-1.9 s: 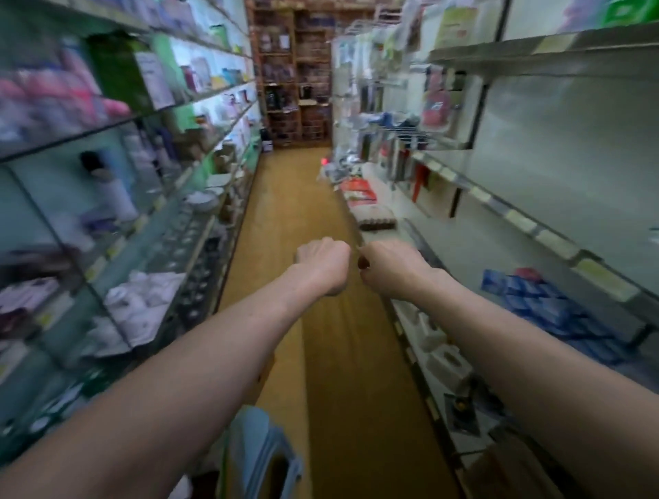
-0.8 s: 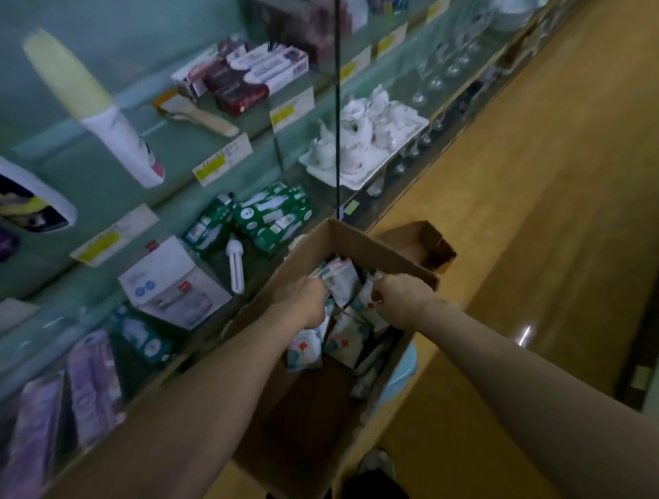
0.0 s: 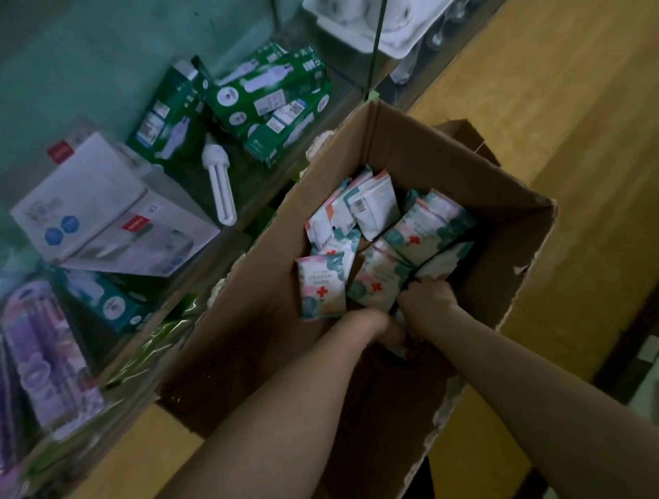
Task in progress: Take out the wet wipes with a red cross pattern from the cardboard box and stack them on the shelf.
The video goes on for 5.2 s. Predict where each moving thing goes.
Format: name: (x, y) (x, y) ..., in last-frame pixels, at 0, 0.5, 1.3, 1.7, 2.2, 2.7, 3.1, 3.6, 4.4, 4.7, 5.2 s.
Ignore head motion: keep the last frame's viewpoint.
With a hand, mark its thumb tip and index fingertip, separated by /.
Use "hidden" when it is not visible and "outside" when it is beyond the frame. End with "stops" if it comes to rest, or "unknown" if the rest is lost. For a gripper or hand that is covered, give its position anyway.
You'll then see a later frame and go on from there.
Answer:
wet wipes pack with red cross: (399, 342) (387, 321) (363, 277) (474, 179) hidden hidden hidden hidden hidden hidden hidden
wet wipes pack with red cross: (443, 263) (443, 263) (410, 273) (582, 249) hidden hidden hidden hidden hidden hidden hidden
left hand: (405, 342)/(393, 344) (396, 310)/(401, 315) (379, 266)/(371, 251) (497, 134)/(499, 152) unknown
right hand: (409, 313)/(407, 301) (403, 300)/(401, 296) (399, 254)/(400, 255) (612, 225)/(603, 194) unknown

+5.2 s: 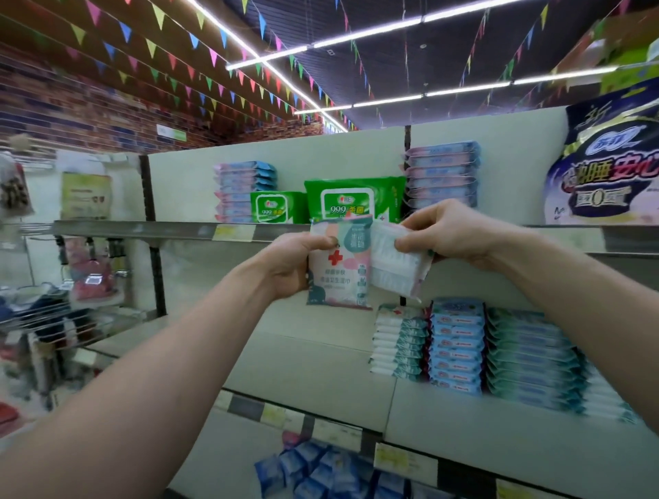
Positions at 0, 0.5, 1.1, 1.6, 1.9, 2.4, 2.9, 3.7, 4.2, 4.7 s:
wet wipes pack with red cross: (340, 263) (306, 323) (300, 329) (310, 335) (323, 323) (342, 329) (333, 352) (332, 346) (341, 344) (340, 344)
wet wipes pack with red cross: (398, 259) (350, 324) (336, 330) (328, 363) (334, 361) stops
left hand: (333, 248)/(339, 242) (303, 308)/(303, 301) (300, 319)/(294, 318) (309, 324)/(309, 325) (324, 315)/(330, 318) (331, 355)/(335, 349) (316, 364)/(318, 369) (323, 355)/(327, 342) (334, 363)/(343, 344) (328, 359)/(342, 343)
right hand: (396, 246)/(392, 239) (352, 309)/(349, 306) (351, 326)/(349, 329) (348, 367)/(343, 372) (332, 326)/(331, 335) (349, 337)/(354, 339) (348, 356)/(345, 362) (356, 357)/(350, 346) (360, 359)/(356, 343) (359, 348)/(356, 348)

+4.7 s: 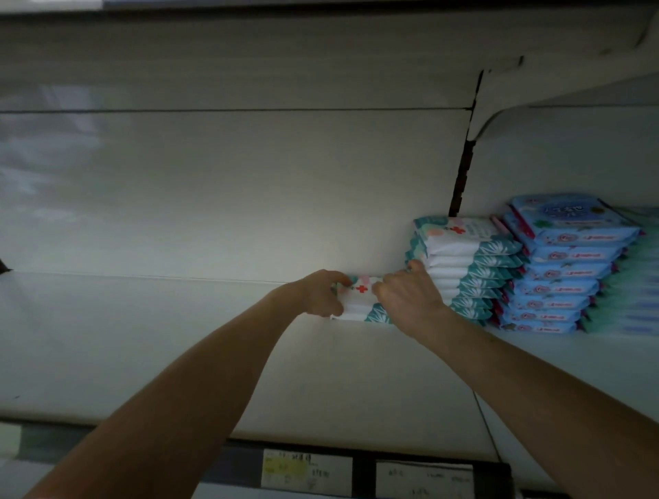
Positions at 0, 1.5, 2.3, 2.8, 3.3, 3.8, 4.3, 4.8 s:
left hand: (338, 314)/(349, 282) (479, 484)/(485, 433) unknown
right hand: (391, 292)/(380, 290) outside unknown

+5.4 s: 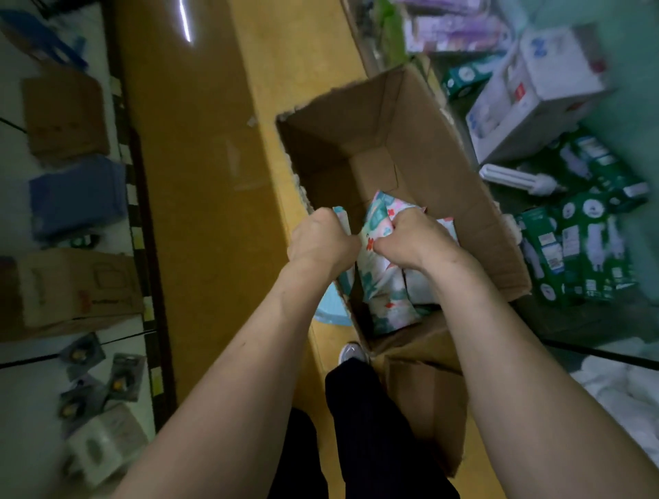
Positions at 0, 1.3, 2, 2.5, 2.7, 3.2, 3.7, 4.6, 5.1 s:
wet wipes pack with red cross: (379, 242) outside hidden hidden hidden hidden hidden hidden hidden
wet wipes pack with red cross: (344, 247) outside hidden hidden hidden hidden hidden hidden hidden
left hand: (355, 233)/(340, 228) outside unknown
right hand: (376, 238)/(383, 238) outside unknown

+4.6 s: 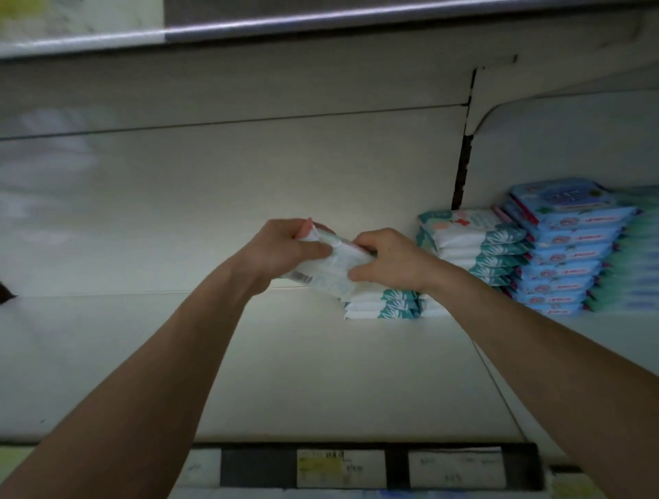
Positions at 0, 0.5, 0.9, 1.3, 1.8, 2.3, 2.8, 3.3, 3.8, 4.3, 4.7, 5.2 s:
wet wipes pack with red cross: (327, 263) (363, 261) (349, 256) (367, 275) (372, 275) (374, 273) (375, 274) (371, 273) (382, 271) stops
left hand: (324, 253)/(332, 238) (342, 236)/(344, 259) (356, 267)/(354, 261) (349, 265)/(343, 267) (364, 305)/(358, 266) (352, 282)/(358, 264) (364, 282)/(358, 264) (352, 292)/(357, 260) (370, 283)/(371, 255) (416, 293)/(415, 274) (444, 305)/(439, 280) (461, 333)/(456, 301)
right hand: (351, 273)/(347, 260) (389, 266)/(390, 254) (351, 265)/(356, 246) (401, 261)/(390, 260) (401, 282)/(381, 258) (425, 322)/(403, 288) (402, 271)/(386, 260) (424, 323)/(405, 292) (413, 327)/(404, 295) (456, 291)/(447, 285) (473, 301)/(468, 292) (498, 328)/(489, 319)

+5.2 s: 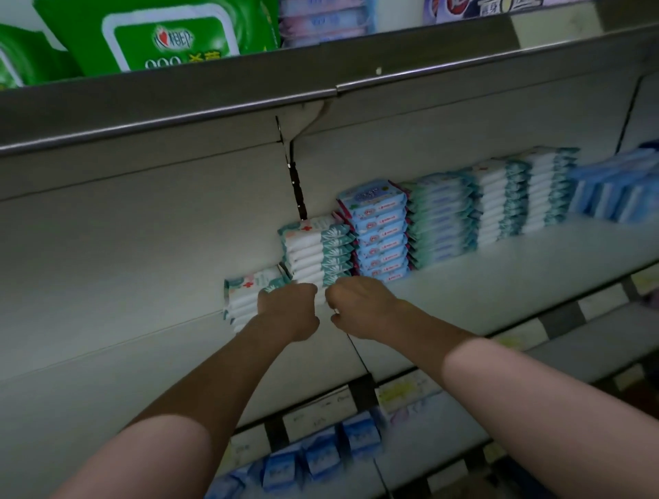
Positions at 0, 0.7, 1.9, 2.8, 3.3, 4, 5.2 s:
left hand: (315, 314)/(312, 290) (338, 405)/(350, 373) unknown
right hand: (334, 300)/(331, 296) (364, 411)/(377, 394) unknown

